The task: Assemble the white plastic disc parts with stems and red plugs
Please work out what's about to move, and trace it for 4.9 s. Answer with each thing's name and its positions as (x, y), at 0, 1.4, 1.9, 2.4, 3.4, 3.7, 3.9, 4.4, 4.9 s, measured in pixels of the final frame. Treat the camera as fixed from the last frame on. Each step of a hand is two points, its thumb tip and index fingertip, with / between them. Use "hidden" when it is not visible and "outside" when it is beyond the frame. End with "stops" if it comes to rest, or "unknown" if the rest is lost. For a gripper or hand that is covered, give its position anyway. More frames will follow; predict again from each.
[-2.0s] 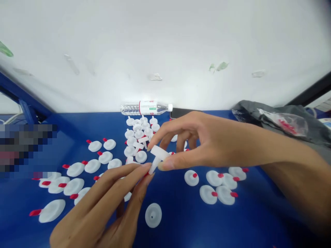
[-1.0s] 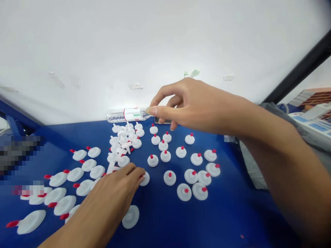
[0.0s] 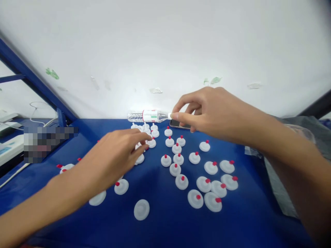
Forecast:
white plastic disc with stem: hidden hidden hidden (130, 131) (136, 127) (137, 124) (136, 121) (133, 125) (147, 148)
right hand: (174, 115)/(175, 119) (146, 128)/(147, 134) (153, 138)/(152, 139) (150, 135)/(149, 138) (139, 126)/(143, 125) (140, 127)/(144, 126) (141, 126)/(145, 124) (133, 124)/(136, 127) (142, 143)/(150, 151)

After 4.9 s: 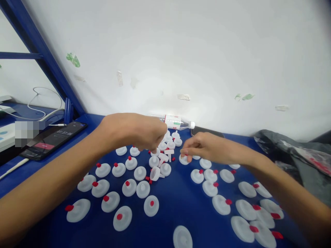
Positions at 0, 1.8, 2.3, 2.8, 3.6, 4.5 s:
white plastic disc with stem: hidden hidden (213, 169) (181, 188) stops
white plastic disc with stem: (155, 174) (155, 174) (155, 174) (155, 174) (154, 147) (149, 141)
right hand: (181, 153)/(186, 163) (184, 141)/(179, 145) (227, 174)/(223, 176) (186, 180)/(181, 182) (182, 179)/(178, 178) (165, 147)/(159, 146)

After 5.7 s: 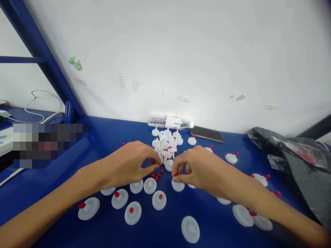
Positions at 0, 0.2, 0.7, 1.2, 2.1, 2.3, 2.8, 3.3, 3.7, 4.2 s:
white plastic disc with stem: (169, 165) (169, 165) (172, 167) (178, 151) (179, 157) (178, 155) (172, 153) (172, 150) (183, 156) (186, 165)
small red plug: hidden hidden hidden (157, 177) (167, 157) (167, 155) (164, 150) (164, 148) (176, 154) (188, 161)
left hand: (158, 166)/(161, 170) (157, 170)/(158, 174) (153, 172)/(155, 179) (153, 171)/(149, 184) (166, 154)/(177, 156) (167, 154)/(178, 156) (167, 151)/(171, 154) (168, 153)/(170, 150) (156, 134)/(156, 138) (146, 132)/(149, 135)
right hand: (177, 177)/(175, 179) (180, 185)/(177, 177) (174, 163)/(173, 165) (179, 147)/(182, 151) (164, 168)/(166, 151) (164, 167)/(167, 151) (167, 159)/(162, 136) (169, 158)/(160, 147) (179, 158)/(176, 149) (185, 165)/(180, 158)

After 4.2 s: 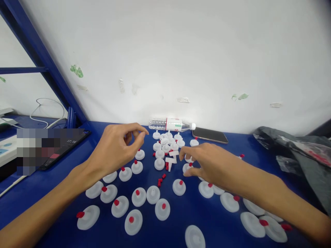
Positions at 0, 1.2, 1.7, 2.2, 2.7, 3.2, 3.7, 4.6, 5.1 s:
white plastic disc with stem: (171, 161) (171, 161) (178, 164) (177, 158) (171, 160) (151, 173) stops
white plastic disc with stem: (153, 194) (153, 194) (153, 194) (153, 194) (153, 194) (153, 194) (154, 193) (160, 161) (163, 164)
small red plug: hidden hidden (162, 180) (163, 158) (165, 157) (150, 166) hidden hidden hidden
small red plug: hidden hidden hidden hidden hidden hidden hidden (176, 145) (172, 152)
left hand: (146, 137)/(149, 139) (160, 178)/(162, 189) (161, 180)/(164, 186) (161, 160)/(166, 159) (162, 156)/(168, 158) (154, 169)/(154, 174) (158, 199)/(160, 195) (168, 157)/(171, 156) (167, 156)/(171, 162)
right hand: (187, 170)/(183, 162) (184, 163)/(166, 164) (181, 168)/(175, 166) (175, 165)/(174, 154) (169, 159)/(166, 150) (180, 170)/(180, 175) (186, 160)/(178, 164) (172, 151)/(168, 150) (168, 157)/(167, 158)

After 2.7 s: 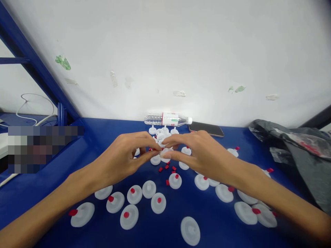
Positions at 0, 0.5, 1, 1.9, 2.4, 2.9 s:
white plastic disc with stem: (166, 155) (146, 168) stops
white plastic disc with stem: (149, 189) (149, 189) (150, 188) (154, 156) (157, 159) (161, 160)
small red plug: (159, 152) (144, 161) hidden hidden hidden hidden
small red plug: hidden hidden hidden (168, 138) (165, 146) (162, 150)
left hand: (157, 151)/(163, 152) (149, 164)/(150, 170) (153, 193)/(155, 190) (162, 151)/(165, 151) (161, 150)/(165, 156) (165, 162)/(171, 151)
right hand: (164, 154)/(161, 145) (176, 164)/(175, 169) (181, 154)/(174, 159) (165, 145)/(161, 145) (161, 151)/(159, 153) (160, 152)/(158, 157)

